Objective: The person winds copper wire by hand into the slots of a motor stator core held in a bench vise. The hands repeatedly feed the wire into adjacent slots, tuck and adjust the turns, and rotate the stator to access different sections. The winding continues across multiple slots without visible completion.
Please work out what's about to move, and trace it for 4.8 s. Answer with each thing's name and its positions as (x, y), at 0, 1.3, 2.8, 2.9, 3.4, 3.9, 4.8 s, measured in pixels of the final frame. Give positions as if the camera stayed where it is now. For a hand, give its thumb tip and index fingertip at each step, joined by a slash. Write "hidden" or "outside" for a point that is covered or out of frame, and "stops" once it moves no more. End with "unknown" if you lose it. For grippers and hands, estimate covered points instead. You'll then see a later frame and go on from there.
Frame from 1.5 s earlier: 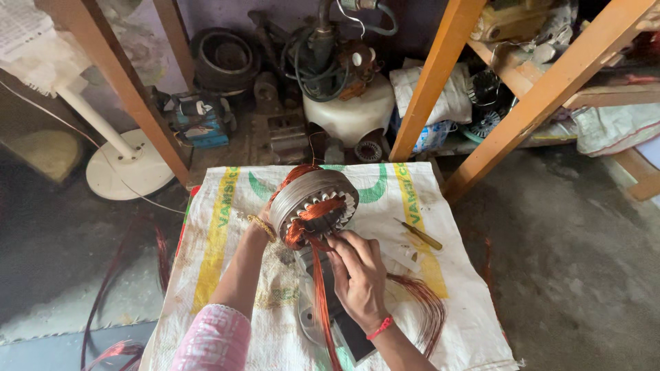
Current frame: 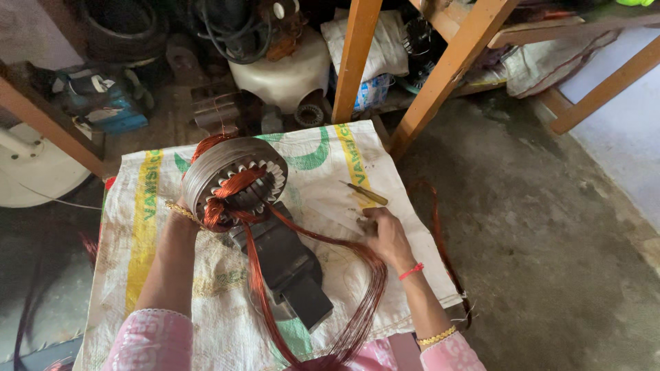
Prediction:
copper wire coil bundle: (356, 249) (276, 276) (260, 273) (243, 277) (244, 277) (243, 276) (246, 272)
white insulation strip: (360, 215) (259, 213) (247, 205) (247, 204) (248, 203) (251, 201) hidden
left hand: (199, 169)/(210, 163) (230, 190)/(226, 163) (232, 186)/(224, 165) (229, 181)/(222, 167) (253, 158)/(253, 157) (253, 151)/(247, 155) (250, 149)/(241, 154)
right hand: (359, 228)/(366, 210) (271, 210)/(271, 202) (256, 209)/(255, 209) (257, 210)/(256, 210) (259, 213)/(256, 207) (258, 202)/(259, 201) (257, 202)/(254, 197)

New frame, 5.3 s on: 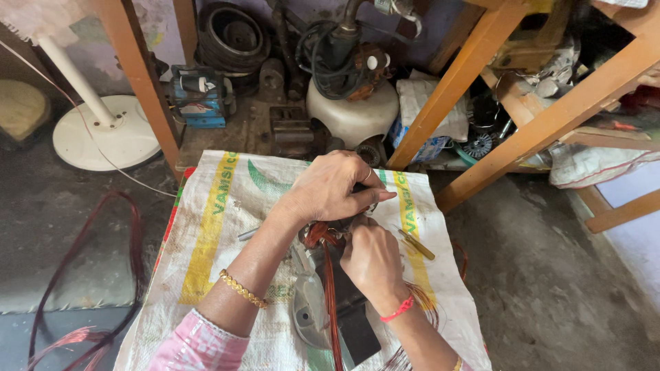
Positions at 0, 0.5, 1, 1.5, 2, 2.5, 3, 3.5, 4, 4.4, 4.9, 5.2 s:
copper wire coil bundle: (331, 301) (332, 297) (330, 296) (329, 287) (330, 291) (328, 299) (329, 304) (335, 302) (327, 309) (325, 310) (325, 306) (319, 306)
left hand: (387, 197)/(374, 196) (388, 194)/(373, 196) (388, 195)/(373, 198) (387, 199)/(378, 197) (383, 201)/(384, 197) (385, 202)/(385, 197) (391, 206)/(389, 201) (321, 156)/(319, 140) (277, 192)/(289, 193) (283, 191)/(297, 188) (292, 186)/(302, 186) (300, 190)/(300, 192)
right hand: (354, 242)/(355, 234) (357, 246)/(351, 236) (354, 240)/(349, 236) (357, 247)/(350, 236) (350, 236)/(352, 233) (347, 236)/(355, 237) (352, 238)/(360, 242) (368, 245)/(371, 239) (363, 260)/(365, 249) (358, 259)/(359, 249) (362, 259)/(365, 247) (353, 257)/(358, 247)

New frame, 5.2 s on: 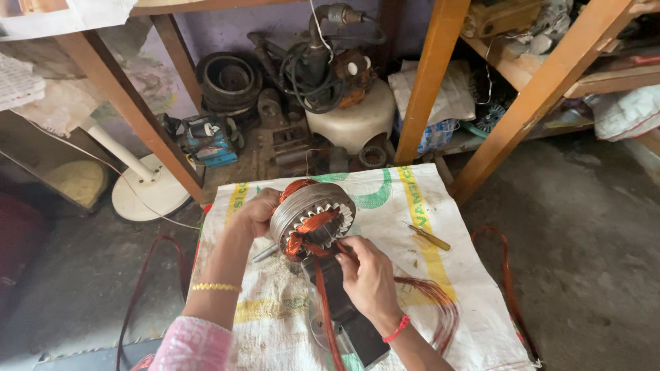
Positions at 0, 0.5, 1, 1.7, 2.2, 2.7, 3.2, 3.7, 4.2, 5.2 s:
left hand: (295, 202)/(298, 204) (316, 196)/(317, 196) (301, 201)/(295, 195) (311, 204)/(316, 195) (309, 200)/(315, 194) (303, 204)/(311, 189) (301, 205)/(311, 196) (294, 208)/(297, 200) (294, 211)/(300, 202) (302, 205)/(303, 195)
right hand: (340, 255)/(343, 244) (351, 267)/(348, 255) (345, 258)/(346, 254) (351, 263)/(351, 256) (344, 254)/(344, 248) (345, 257)/(348, 249) (316, 253)/(325, 252) (322, 246)/(329, 248) (321, 249)/(327, 247) (345, 262)/(347, 257)

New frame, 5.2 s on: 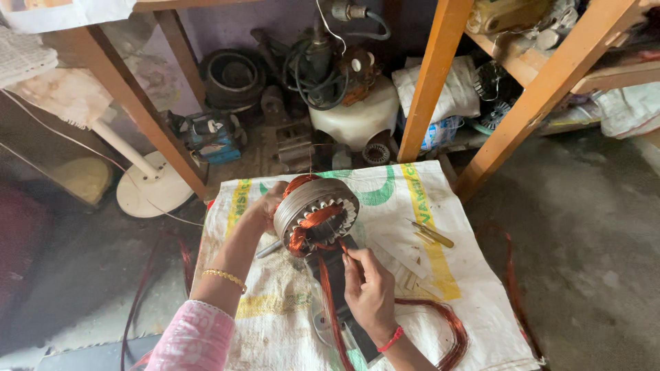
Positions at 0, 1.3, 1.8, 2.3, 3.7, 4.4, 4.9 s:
left hand: (306, 202)/(306, 192) (298, 210)/(307, 206) (301, 213)/(308, 205) (301, 213)/(310, 204) (303, 214)/(312, 203) (300, 216)/(314, 201) (293, 215)/(306, 201)
right hand: (349, 259)/(350, 255) (329, 247)/(337, 247) (321, 249)/(334, 249) (326, 247)/(335, 247) (322, 253)/(329, 250) (324, 252)/(334, 249) (325, 250)/(334, 248)

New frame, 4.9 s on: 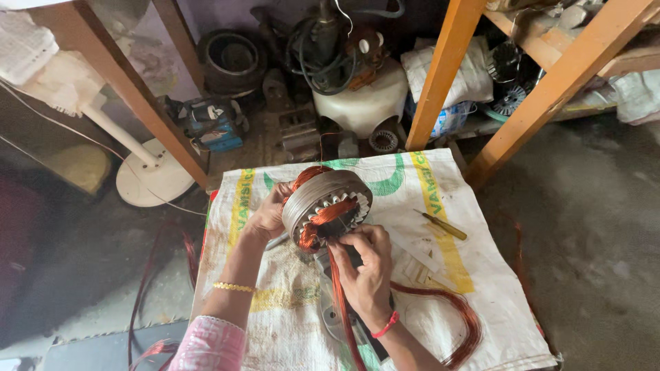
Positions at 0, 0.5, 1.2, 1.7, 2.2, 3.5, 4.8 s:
left hand: (298, 208)/(311, 193) (305, 215)/(308, 201) (303, 225)/(302, 197) (306, 229)/(302, 204) (306, 226)/(298, 200) stops

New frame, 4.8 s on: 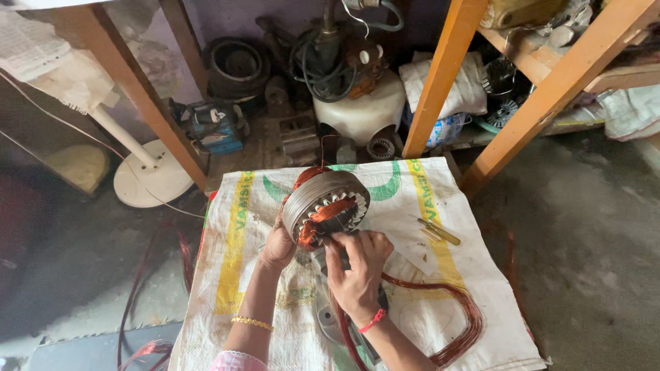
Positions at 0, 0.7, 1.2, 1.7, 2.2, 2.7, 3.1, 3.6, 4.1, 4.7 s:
left hand: (305, 229)/(296, 197) (305, 228)/(295, 198) (305, 227)/(297, 200) (305, 226)/(295, 198) (302, 223)/(295, 200) (302, 224)/(297, 201) (289, 215)/(296, 201) (292, 215)/(297, 199) (299, 216)/(299, 203) (296, 247)/(305, 234)
right hand: (331, 245)/(337, 238) (330, 244)/(337, 247) (327, 245)/(335, 245) (324, 244)/(334, 248) (327, 246)/(335, 249) (327, 246)/(333, 250) (329, 246)/(336, 250) (329, 241)/(335, 246) (328, 255)/(326, 243) (352, 263)/(335, 247)

